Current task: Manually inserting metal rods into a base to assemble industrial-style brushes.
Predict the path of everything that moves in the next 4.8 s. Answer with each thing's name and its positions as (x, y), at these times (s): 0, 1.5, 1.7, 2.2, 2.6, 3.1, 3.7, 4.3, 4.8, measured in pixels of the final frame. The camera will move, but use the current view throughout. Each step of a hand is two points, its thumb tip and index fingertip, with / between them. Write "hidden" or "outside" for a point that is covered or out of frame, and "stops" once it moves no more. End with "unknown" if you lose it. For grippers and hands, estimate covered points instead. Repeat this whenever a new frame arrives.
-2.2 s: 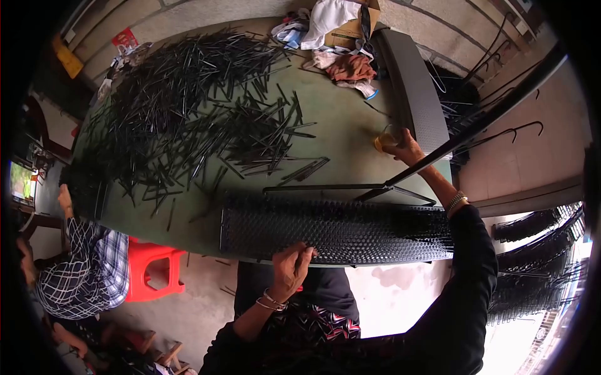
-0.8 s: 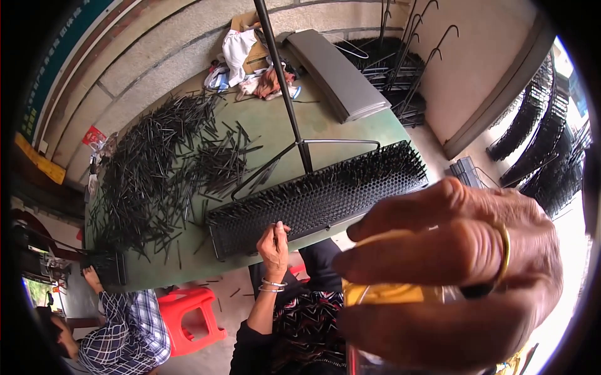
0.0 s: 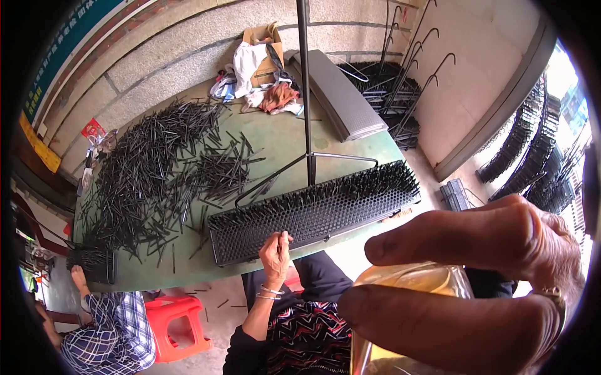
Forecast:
clear plastic cup of tea: (408, 314) (319, 124) (309, 133) (306, 135) (306, 135) (292, 137) stops
bundle of thin black rods: hidden hidden hidden (233, 181) (235, 181) (225, 193) (227, 200) (178, 192) (182, 205)
left hand: (283, 234)/(285, 243) (239, 223)/(241, 221) (219, 206)/(202, 170) (227, 207)/(231, 164) (225, 203)/(229, 168) (219, 208)/(215, 187) (220, 212)/(220, 193) (173, 175)/(174, 176) (165, 195)/(170, 194)
right hand: outside/(387, 369) (325, 125)/(325, 111) (311, 138)/(313, 125) (312, 138)/(316, 128) (312, 140)/(317, 120) (362, 122)/(361, 112) (303, 204)/(287, 202) (200, 191)/(201, 181) (195, 211)/(194, 198)

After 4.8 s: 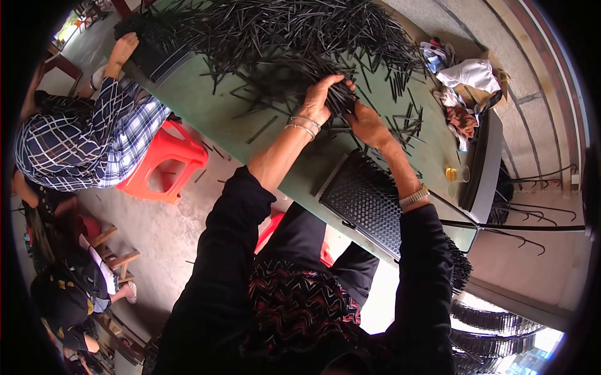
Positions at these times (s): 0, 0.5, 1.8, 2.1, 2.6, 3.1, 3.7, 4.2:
bundle of thin black rods: (340, 98) (337, 98) (326, 114) (319, 111) (326, 102) (307, 113) (272, 123) (297, 149)
left hand: (339, 73)/(342, 77) (336, 72)/(336, 75) (335, 92)/(337, 96) (324, 89)/(326, 92) (328, 119)/(319, 103) (318, 121)/(306, 103) (284, 112)/(285, 114) (303, 139)/(309, 141)
right hand: (343, 117)/(351, 106) (339, 115)/(344, 114) (334, 106)/(340, 106) (315, 109)/(341, 88) (303, 100)/(325, 90) (323, 83)/(321, 81) (318, 158)/(322, 123) (320, 135)/(326, 126)

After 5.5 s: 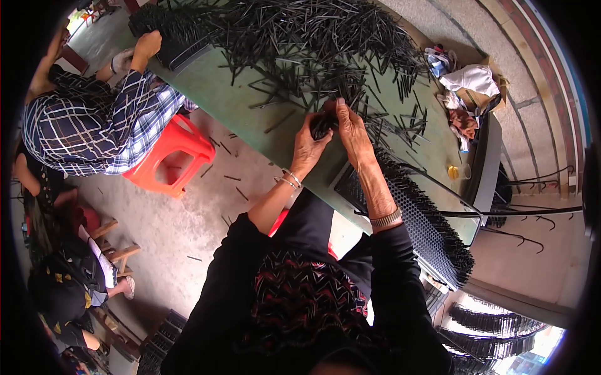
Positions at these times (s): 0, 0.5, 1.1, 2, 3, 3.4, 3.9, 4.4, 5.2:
bundle of thin black rods: (321, 125) (321, 130) (334, 160) (363, 218) (380, 232) (396, 248) (404, 256) (405, 257) (408, 262)
single thin black rod: hidden hidden hidden hidden (389, 245) (413, 264) hidden hidden hidden
left hand: (332, 128)/(322, 115) (330, 136)/(321, 124) (349, 154)/(350, 158) (376, 223)/(376, 222) (392, 239)/(390, 238) (406, 254)/(404, 256) (412, 260)/(409, 266) (414, 261)/(411, 267) (416, 271)/(415, 271)
right hand: (341, 100)/(328, 106) (327, 111)/(323, 114) (375, 149)/(367, 142) (387, 216)/(385, 211) (407, 237)/(406, 233) (435, 261)/(431, 260) (458, 259)/(458, 257) (455, 248)/(457, 247) (427, 262)/(423, 257)

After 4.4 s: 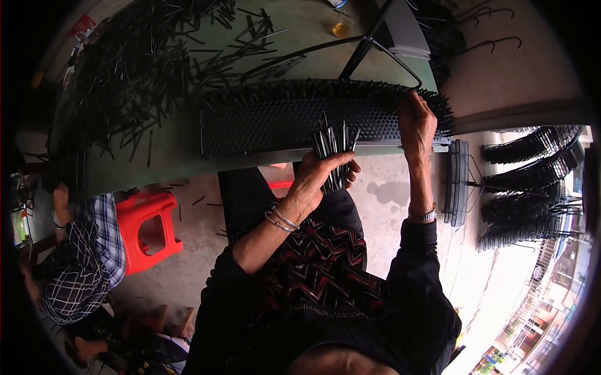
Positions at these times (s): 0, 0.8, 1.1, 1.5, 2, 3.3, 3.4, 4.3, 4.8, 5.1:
bundle of thin black rods: (334, 156) (343, 158) stops
left hand: (348, 153)/(354, 160) (360, 161)/(364, 161) (357, 159)/(361, 160) (358, 154)/(362, 157) stops
right hand: (400, 98)/(402, 95) (366, 141)/(362, 138) (375, 141)/(371, 141) (420, 111)/(418, 105) (408, 105)/(407, 98) (388, 100)/(393, 89) (389, 102)/(395, 90) (424, 111)/(422, 106) (416, 106)/(416, 99) (399, 107)/(399, 98)

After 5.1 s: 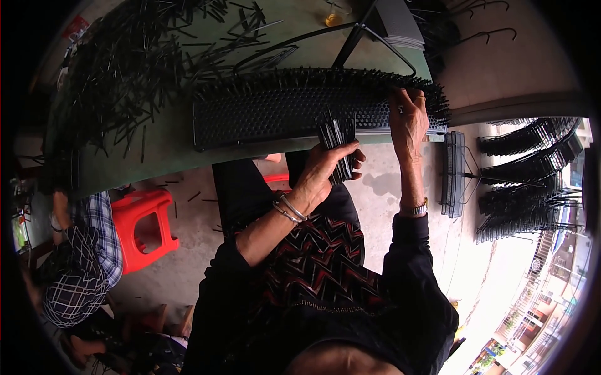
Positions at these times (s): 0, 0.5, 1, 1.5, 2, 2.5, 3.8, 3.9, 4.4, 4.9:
single thin black rod: hidden (358, 144) (359, 163) hidden hidden hidden hidden hidden hidden hidden
right hand: (395, 96)/(395, 87) (366, 130)/(365, 128) (372, 134)/(369, 134) (411, 100)/(411, 98) (396, 95)/(394, 93) (377, 114)/(376, 105) (388, 87)/(388, 84) (385, 86)/(386, 82) (361, 119)/(359, 116) (363, 130)/(360, 129)

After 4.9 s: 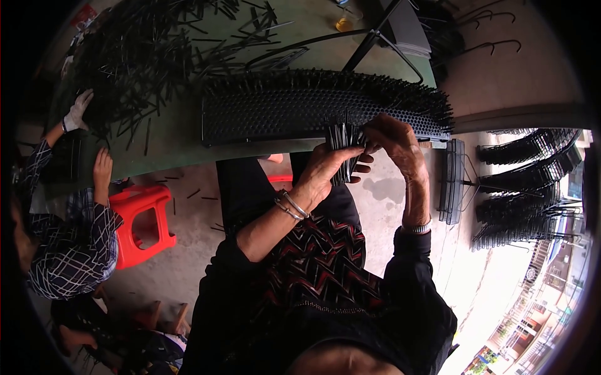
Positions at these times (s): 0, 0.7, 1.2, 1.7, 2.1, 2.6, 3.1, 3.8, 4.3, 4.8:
left hand: (362, 146)/(366, 148) (358, 142)/(363, 145) (357, 147)/(363, 152) (352, 142)/(359, 148) (357, 145)/(361, 150) (352, 139)/(355, 141) (350, 139)/(358, 141) (353, 140)/(356, 146) (356, 140)/(362, 144) (357, 142)/(362, 145)
right hand: (369, 133)/(366, 132) (414, 104)/(414, 101) (410, 105)/(410, 103) (389, 98)/(390, 94) (366, 134)/(362, 128) (401, 112)/(398, 109) (397, 90)/(397, 84) (382, 89)/(383, 81) (381, 86)/(384, 79) (365, 122)/(365, 114)

